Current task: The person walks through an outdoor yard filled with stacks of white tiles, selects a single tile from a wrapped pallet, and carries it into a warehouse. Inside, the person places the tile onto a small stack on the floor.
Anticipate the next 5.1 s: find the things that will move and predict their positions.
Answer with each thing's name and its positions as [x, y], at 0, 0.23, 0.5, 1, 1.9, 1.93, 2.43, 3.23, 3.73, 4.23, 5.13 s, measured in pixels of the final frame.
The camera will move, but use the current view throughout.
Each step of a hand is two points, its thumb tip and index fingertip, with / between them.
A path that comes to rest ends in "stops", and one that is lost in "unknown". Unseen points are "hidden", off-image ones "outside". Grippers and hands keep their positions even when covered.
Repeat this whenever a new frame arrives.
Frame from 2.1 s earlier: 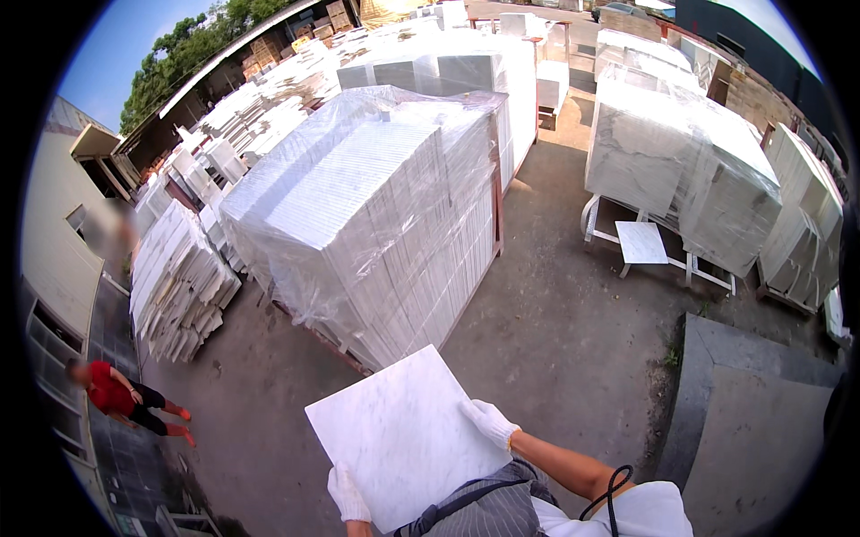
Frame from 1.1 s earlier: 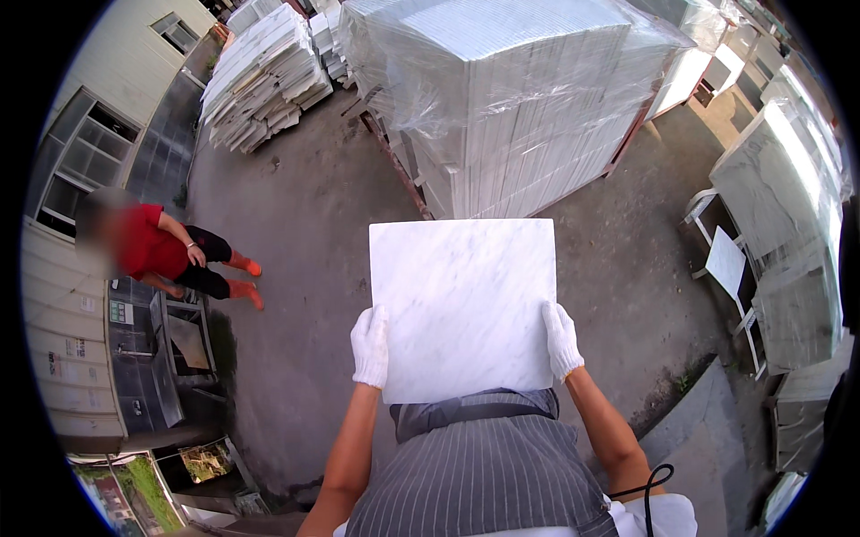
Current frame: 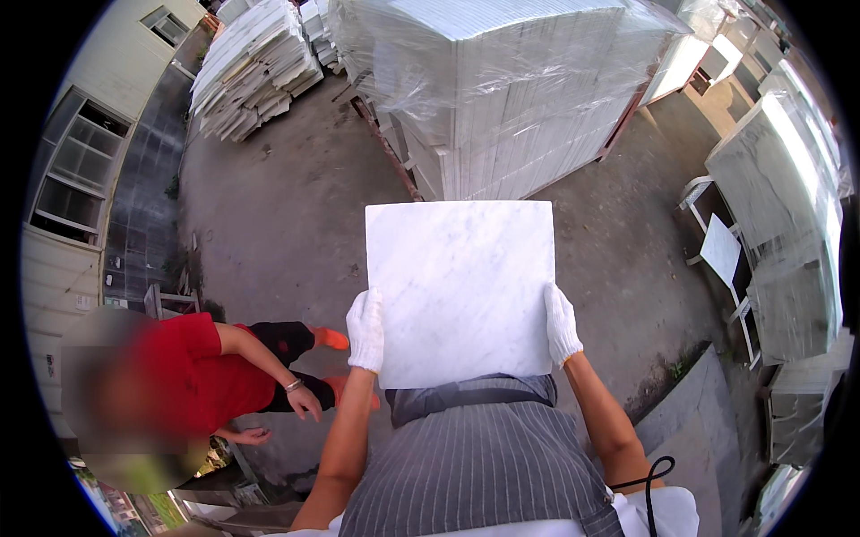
white square marble tile: [461, 293] [468, 287] [474, 287] [484, 297] [494, 289] [495, 289] [491, 284] [501, 281] [563, 269] [651, 261] [721, 175]
left hand: [373, 290]/[382, 299] [380, 281]/[389, 289] [389, 273]/[395, 279] [423, 256]/[425, 266] [455, 234]/[451, 245] [455, 233]/[451, 245] [452, 233]/[448, 245] [462, 228]/[456, 241] [523, 217]/[513, 230] [616, 207]/[607, 215] [682, 139]/[675, 144]
right hand: [552, 288]/[541, 288] [559, 286]/[547, 287] [554, 287]/[546, 290] [552, 303]/[547, 316] [551, 323]/[545, 335] [550, 323]/[545, 335] [547, 318]/[543, 329] [557, 315]/[553, 327] [615, 304]/[606, 314] [687, 302]/[678, 312] [754, 219]/[750, 223]

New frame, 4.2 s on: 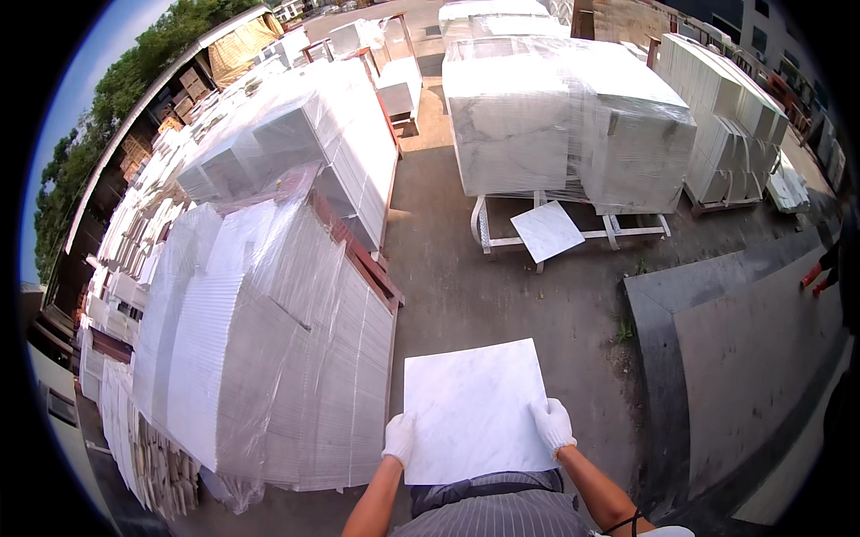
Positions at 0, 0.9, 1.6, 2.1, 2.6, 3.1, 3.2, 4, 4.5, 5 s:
white square marble tile: [477, 413] [455, 266] [455, 212] [455, 207] [453, 212] [451, 217] [449, 219] [442, 231] [434, 274] [422, 382]
left hand: [412, 413]/[416, 420] [400, 285]/[402, 290] [406, 245]/[413, 259] [403, 240]/[412, 252] [399, 241]/[408, 253] [395, 247]/[405, 259] [395, 249]/[404, 260] [400, 272]/[408, 283] [412, 315]/[417, 329] [428, 451]/[428, 458]
right hand: [536, 404]/[543, 406] [516, 264]/[519, 267] [504, 188]/[507, 194] [510, 181]/[508, 191] [510, 188]/[507, 197] [509, 193]/[508, 203] [508, 193]/[507, 203] [485, 199]/[490, 207] [472, 229]/[476, 239] [444, 303]/[438, 321]

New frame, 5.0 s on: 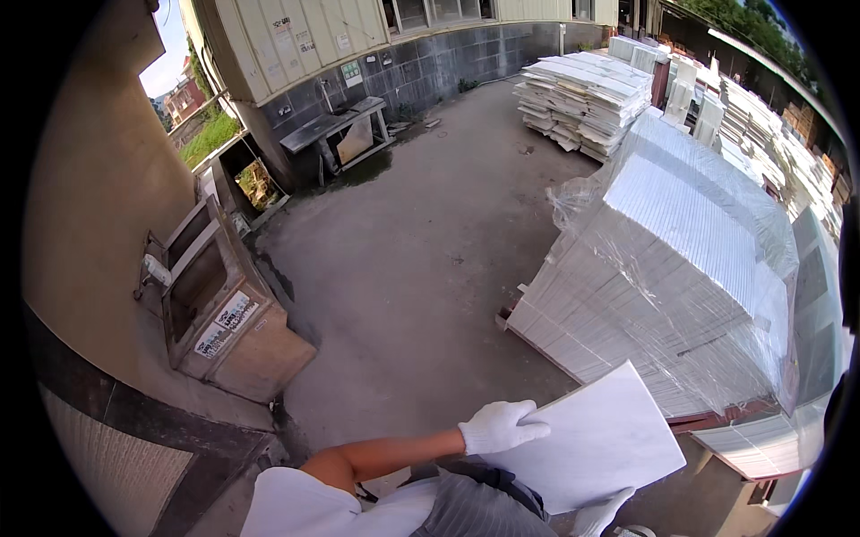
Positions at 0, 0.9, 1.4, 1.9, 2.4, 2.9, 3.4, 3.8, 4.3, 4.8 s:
white square marble tile: [591, 443] [369, 221] [361, 155] [383, 117] [392, 93] [420, 76] [433, 65] [456, 55] [474, 47] [494, 42]
left hand: [541, 426]/[529, 417] [323, 242]/[333, 248] [324, 159]/[329, 168] [350, 117]/[353, 127] [371, 94]/[373, 104] [400, 72]/[401, 80] [417, 61]/[418, 67] [443, 51]/[443, 56] [464, 44]/[463, 47] [484, 39]/[484, 43]
right hand: [634, 487]/[620, 471] [410, 203]/[415, 218] [390, 140]/[392, 152] [406, 105]/[408, 115] [411, 81]/[414, 88] [439, 73]/[438, 80] [448, 62]/[450, 68] [467, 54]/[469, 58] [487, 46]/[488, 50] [505, 41]/[506, 45]

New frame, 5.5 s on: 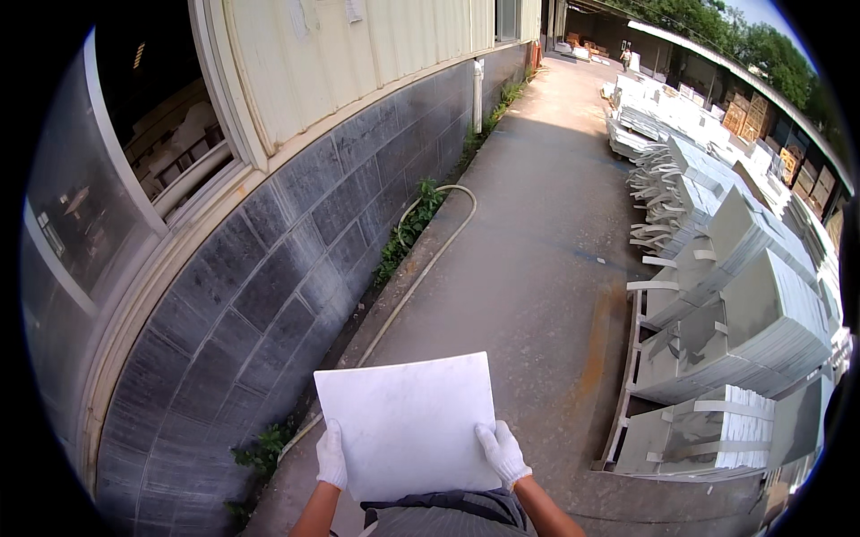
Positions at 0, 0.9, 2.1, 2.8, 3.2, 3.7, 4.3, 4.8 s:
white square marble tile: [410, 430] [497, 169] [518, 90] [526, 80] [529, 72] [536, 66] [543, 61] [553, 59]
left hand: [330, 420]/[346, 421] [453, 159]/[454, 172] unknown
right hand: [481, 427]/[489, 430] [531, 168]/[535, 182] [533, 92]/[535, 101] [542, 80]/[543, 86] [543, 72]/[544, 77] [548, 67]/[549, 71] [553, 60]/[553, 63] [561, 58]/[562, 61]

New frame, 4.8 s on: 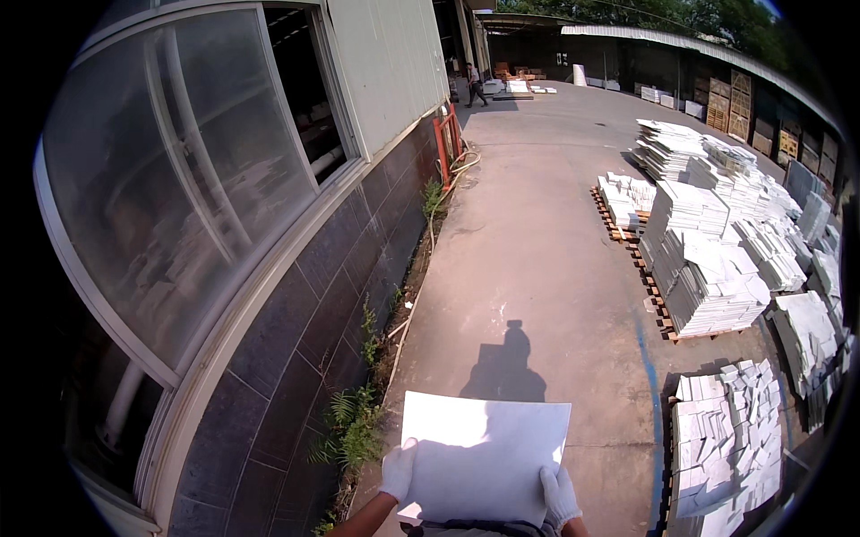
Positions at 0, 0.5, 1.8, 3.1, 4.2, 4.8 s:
white square marble tile: [481, 460] [512, 293] [517, 150] [506, 106] [498, 96] [493, 91]
left hand: [411, 445]/[411, 457] [454, 297]/[463, 314] [494, 147]/[495, 156] [493, 101]/[493, 107] [488, 93]/[488, 97] [484, 91]/[484, 93]
right hand: [545, 469]/[550, 466] [561, 282]/[563, 296] [539, 147]/[540, 154] [518, 107]/[520, 112] [509, 95]/[509, 98] [501, 89]/[501, 92]

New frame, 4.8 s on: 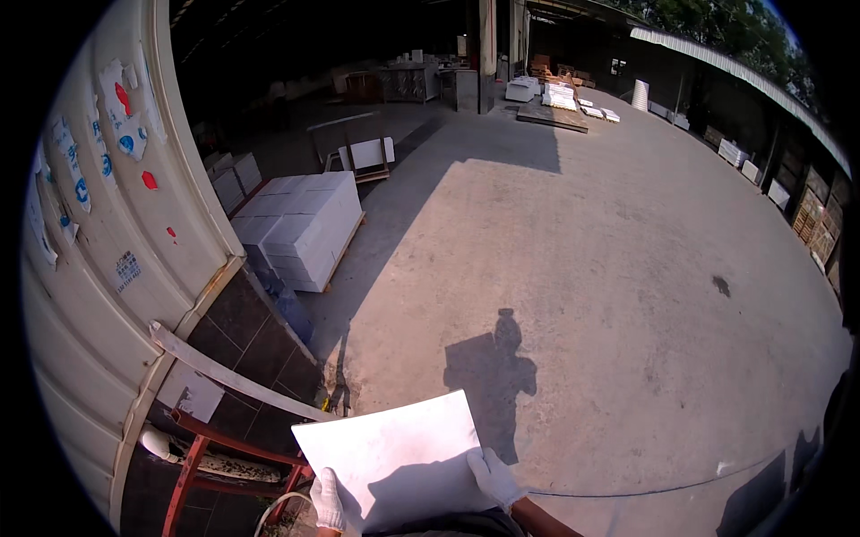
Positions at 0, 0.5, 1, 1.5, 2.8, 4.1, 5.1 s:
white square marble tile: [400, 465] [449, 277] [427, 205] [418, 160] [423, 108] [409, 92] [370, 88]
left hand: [326, 467]/[336, 462] [397, 270]/[398, 282] [386, 207]/[392, 217] [389, 161]/[394, 169] [410, 102]/[411, 107] [400, 93]/[400, 96] [362, 89]/[363, 93]
right hand: [475, 455]/[479, 455] [499, 285]/[498, 294] [462, 197]/[464, 205] [447, 155]/[447, 161] [442, 107]/[444, 113] [420, 88]/[421, 91] [376, 84]/[375, 87]

